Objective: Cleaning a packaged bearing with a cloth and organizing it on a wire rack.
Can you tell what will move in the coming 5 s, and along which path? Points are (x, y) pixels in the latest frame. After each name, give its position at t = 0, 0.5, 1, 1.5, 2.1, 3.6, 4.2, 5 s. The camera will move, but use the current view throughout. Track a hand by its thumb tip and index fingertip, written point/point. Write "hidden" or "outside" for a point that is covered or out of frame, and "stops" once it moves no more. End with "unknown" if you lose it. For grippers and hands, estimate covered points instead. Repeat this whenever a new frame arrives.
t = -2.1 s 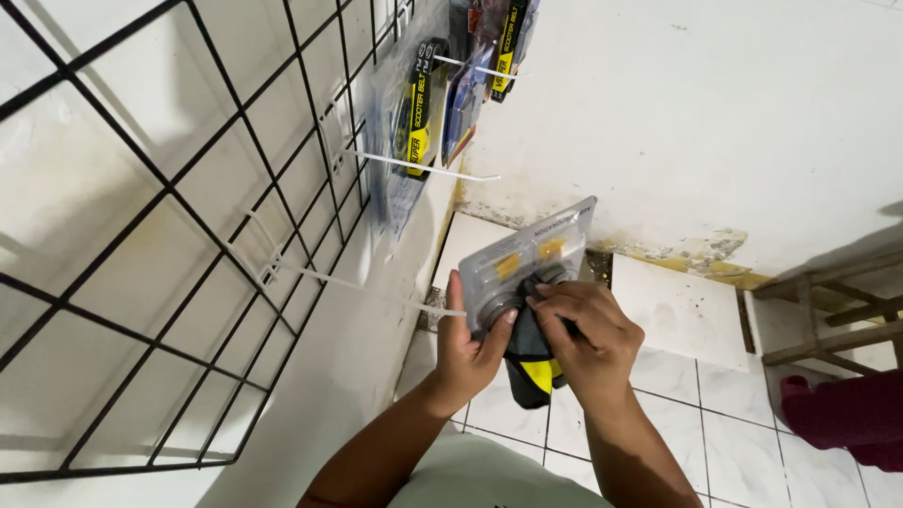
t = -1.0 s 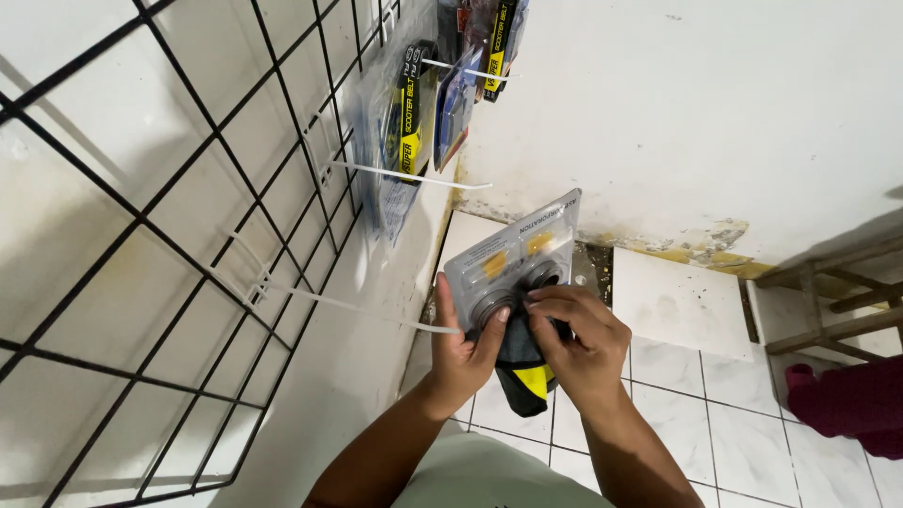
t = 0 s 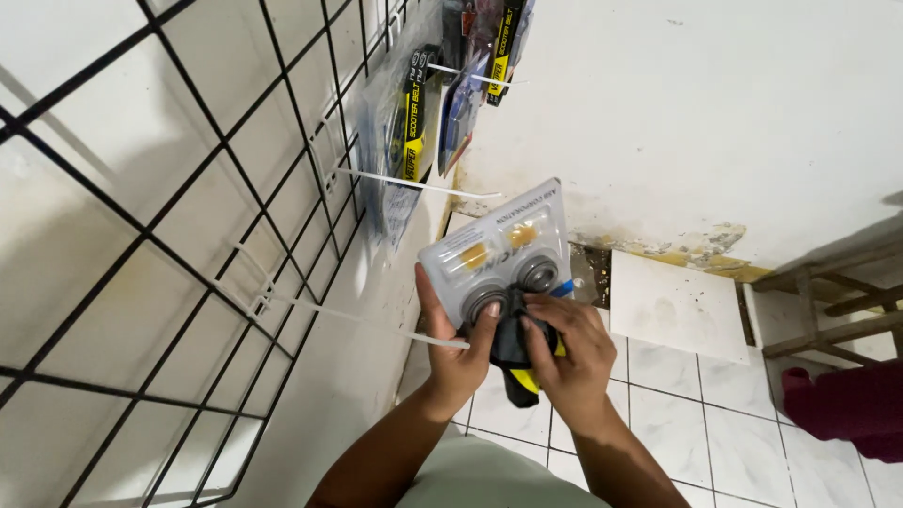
bearing blister pack: (501, 268) (498, 268) (513, 282) (525, 294) (534, 304) (534, 291) stops
yellow and dark gray cloth: (519, 353) (514, 360) (528, 369) (533, 370) (555, 365) (546, 362) (533, 362) (552, 366)
left hand: (501, 312)/(426, 268) (488, 311)/(425, 268) (508, 326)/(439, 282) (525, 341)/(474, 305) (514, 348)/(466, 306) (526, 333)/(475, 271) (516, 337)/(481, 272) (519, 328)/(476, 260)
right hand: (522, 320)/(531, 312) (524, 337)/(518, 313) (533, 325)/(550, 326) (530, 321)/(554, 328) (577, 302)/(597, 306) (552, 316)/(533, 313) (531, 315)/(508, 317) (551, 309)/(527, 305)

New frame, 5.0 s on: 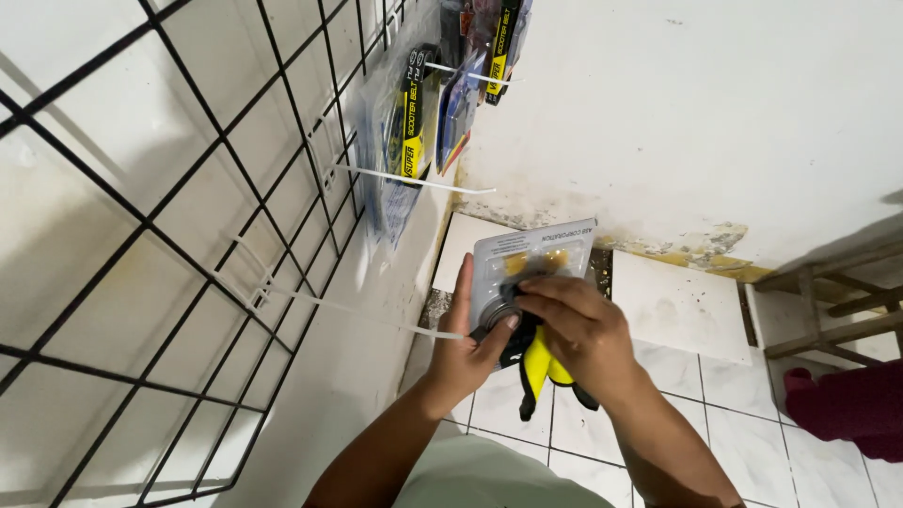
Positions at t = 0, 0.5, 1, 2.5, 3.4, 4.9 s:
bearing blister pack: (531, 285) (513, 284) (489, 264) (511, 281) (507, 281) (500, 278)
yellow and dark gray cloth: (542, 360) (564, 341) (532, 347) (525, 368) (517, 371) (543, 350)
left hand: (511, 323)/(467, 255) (502, 316)/(449, 250) (481, 291)/(411, 234) (496, 327)/(442, 284) (492, 326)/(438, 278) (486, 319)/(424, 257)
right hand: (541, 303)/(517, 299) (590, 289)/(562, 279) (556, 332)/(536, 312) (528, 313)/(533, 297) (528, 318)/(532, 303) (572, 308)/(573, 281)

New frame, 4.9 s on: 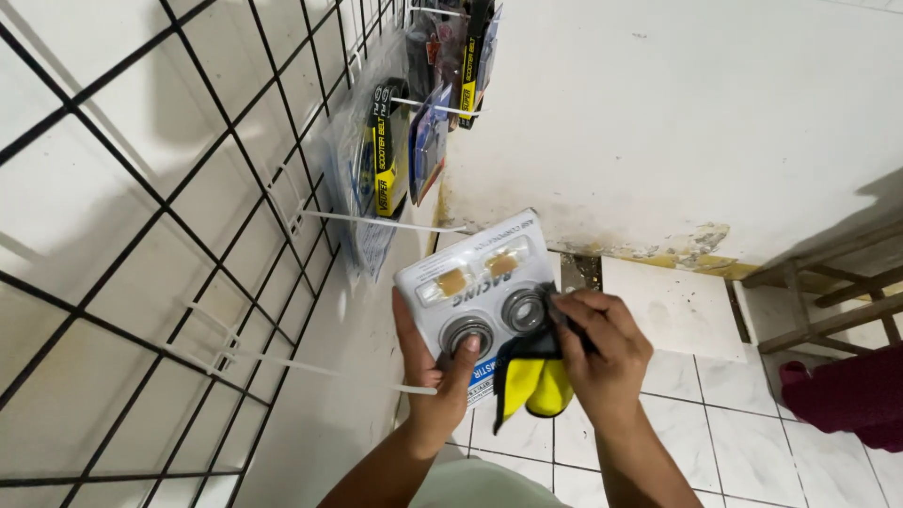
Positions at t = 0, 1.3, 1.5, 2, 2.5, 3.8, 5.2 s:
bearing blister pack: (484, 303) (487, 304) (493, 305) (500, 300) (490, 305) (515, 280) (497, 278)
yellow and dark gray cloth: (533, 373) (523, 390) (522, 383) (500, 421) (505, 417) (502, 380) (517, 368)
left hand: (473, 346)/(406, 289) (482, 356)/(421, 313) (486, 354)/(427, 310) (454, 336)/(441, 297) (436, 327)/(451, 293) (455, 292)/(458, 256) (428, 286)/(459, 263)
right hand: (558, 326)/(557, 300) (542, 342)/(560, 309) (547, 344)/(564, 319) (509, 387)/(496, 352) (532, 381)/(508, 357) (518, 338)/(494, 314) (514, 374)/(495, 355)

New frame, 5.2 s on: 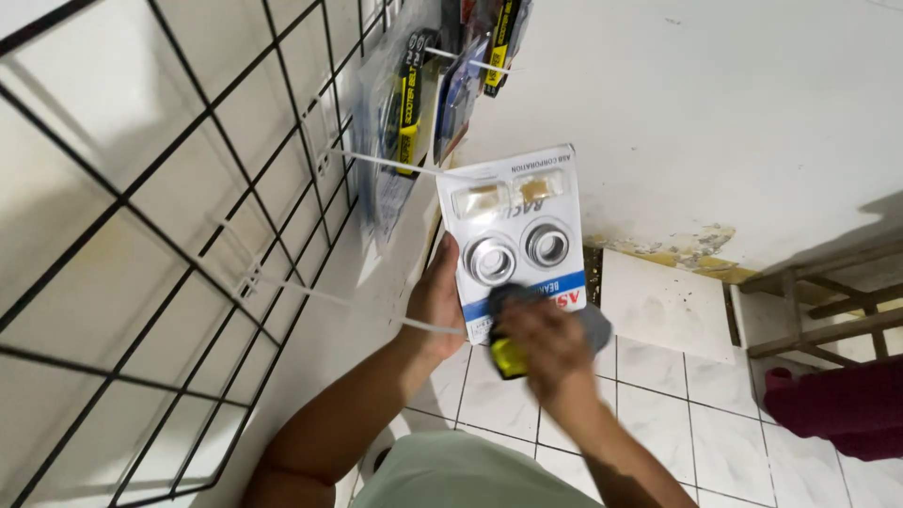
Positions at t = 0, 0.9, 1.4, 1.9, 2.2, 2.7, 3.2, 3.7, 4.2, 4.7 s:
bearing blister pack: (514, 243) (512, 255) (536, 275) (524, 261) (535, 287) (541, 312) (535, 303) (540, 304) stops
yellow and dark gray cloth: (525, 332) (499, 351) (559, 346) (555, 353) (560, 361) (588, 331) (547, 331) (566, 349) (568, 336) (571, 338)
left hand: (445, 242)/(474, 225) (442, 246)/(456, 236) (465, 255)/(487, 245) (457, 258)/(471, 240) (505, 312)/(495, 252) (515, 329)/(512, 279) (507, 330)/(506, 278) (513, 331)/(515, 282) stops
right hand: (520, 338)/(505, 317) (517, 336)/(503, 313) (607, 304)/(617, 262) (591, 308)/(603, 265) (603, 320)/(609, 278) (604, 299)/(598, 275) (548, 324)/(545, 296) (583, 310)/(575, 292) (570, 314)/(565, 300) (578, 288)/(547, 264)

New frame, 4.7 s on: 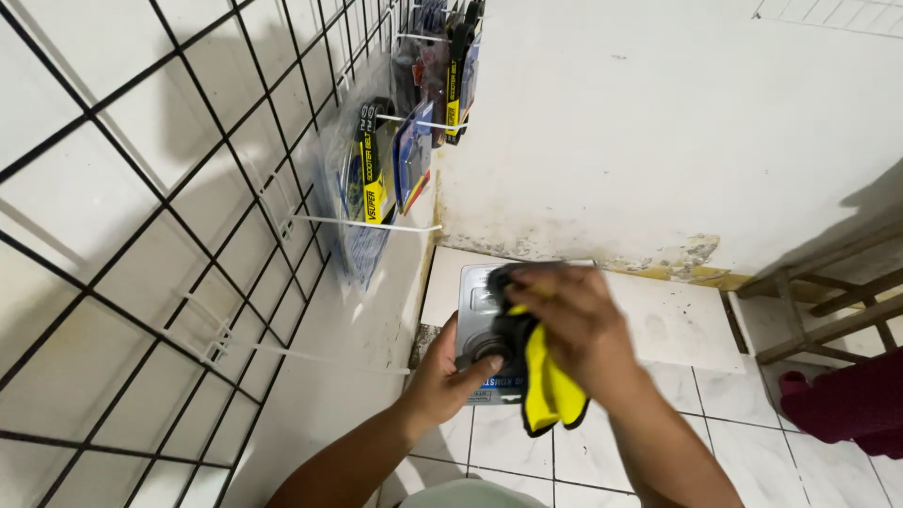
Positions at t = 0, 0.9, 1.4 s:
bearing blister pack: (519, 333) (458, 278) (463, 286)
yellow and dark gray cloth: (543, 364) (517, 408) (508, 393)
left hand: (495, 364)/(493, 313) (443, 318)/(417, 267) (455, 323)/(434, 279)
right hand: (544, 314)/(510, 295) (549, 389)/(523, 370) (526, 370)/(509, 342)

